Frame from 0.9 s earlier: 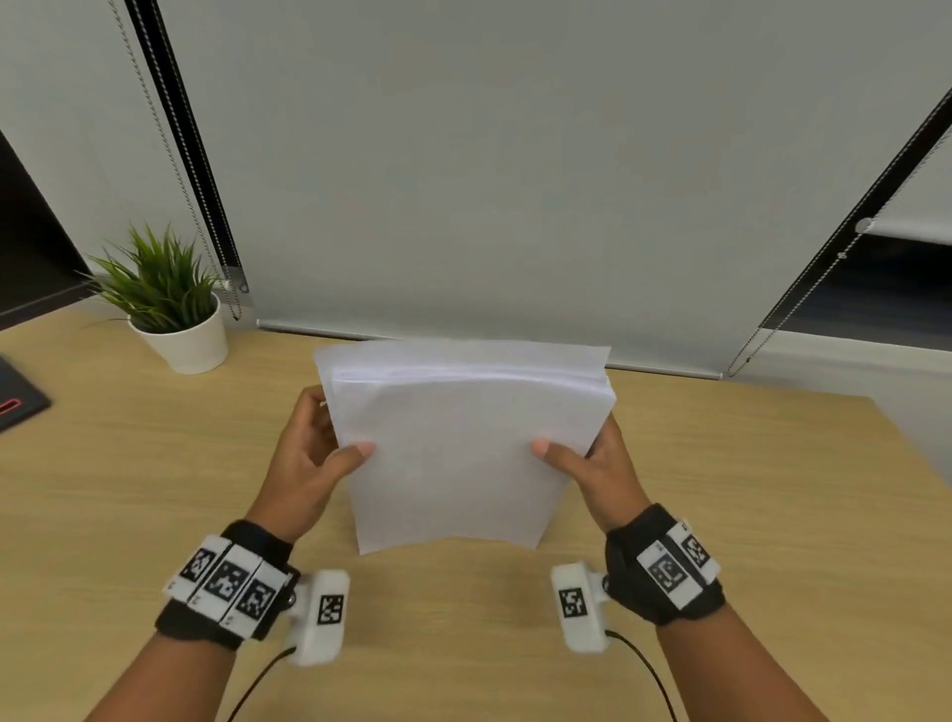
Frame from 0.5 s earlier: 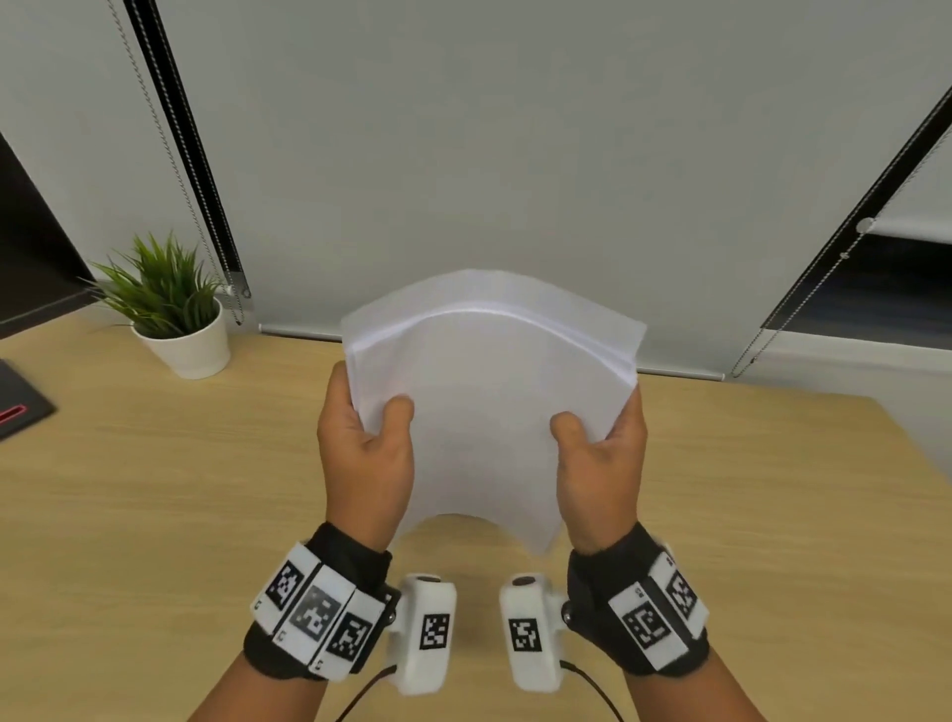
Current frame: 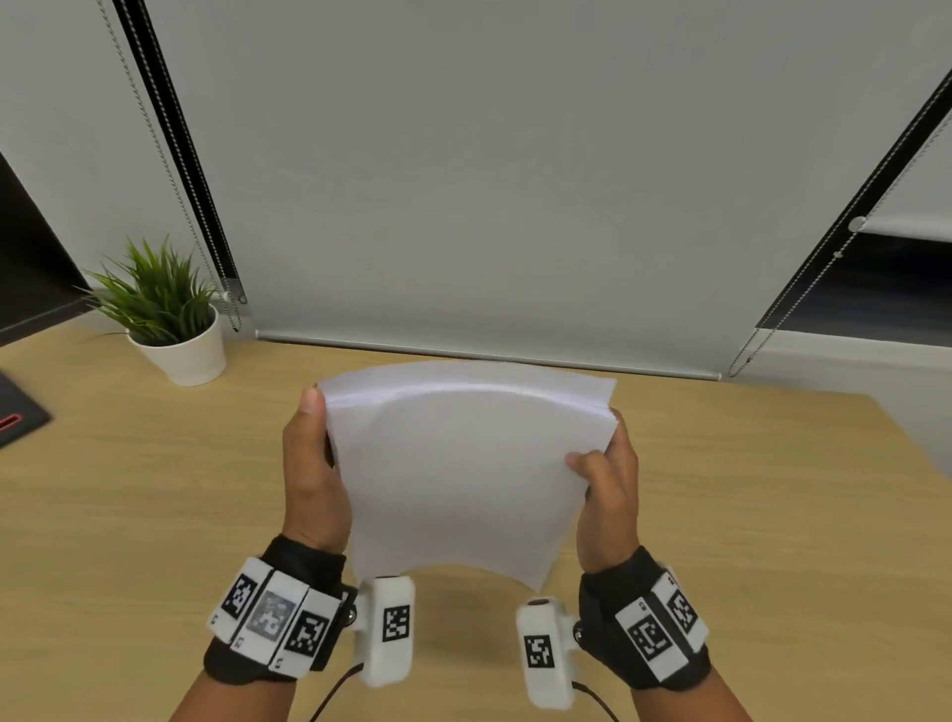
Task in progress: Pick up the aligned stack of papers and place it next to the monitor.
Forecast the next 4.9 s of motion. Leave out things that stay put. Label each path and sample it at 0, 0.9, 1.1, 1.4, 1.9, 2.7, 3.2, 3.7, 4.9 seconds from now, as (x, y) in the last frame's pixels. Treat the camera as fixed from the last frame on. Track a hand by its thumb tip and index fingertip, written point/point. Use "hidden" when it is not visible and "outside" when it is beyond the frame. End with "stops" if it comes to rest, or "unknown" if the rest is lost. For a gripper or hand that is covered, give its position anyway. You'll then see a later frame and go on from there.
stack of white paper: (463, 472) (460, 476) (459, 473) (454, 463) (454, 463) (455, 464) (451, 468) (452, 461) (93, 508)
left hand: (320, 382)/(389, 388) (328, 364)/(376, 392) (352, 403)/(372, 389) (366, 451)/(375, 412) (326, 370)/(343, 346) (324, 365)/(367, 366) (354, 443)/(366, 387) (367, 490)/(374, 445) outside
right hand: (563, 461)/(557, 417) (582, 367)/(563, 402) (556, 422)/(569, 384) (534, 473)/(540, 424) (538, 420)/(556, 377) (572, 381)/(556, 387) (543, 438)/(554, 387) (531, 494)/(525, 458) (141, 524)/(193, 482)

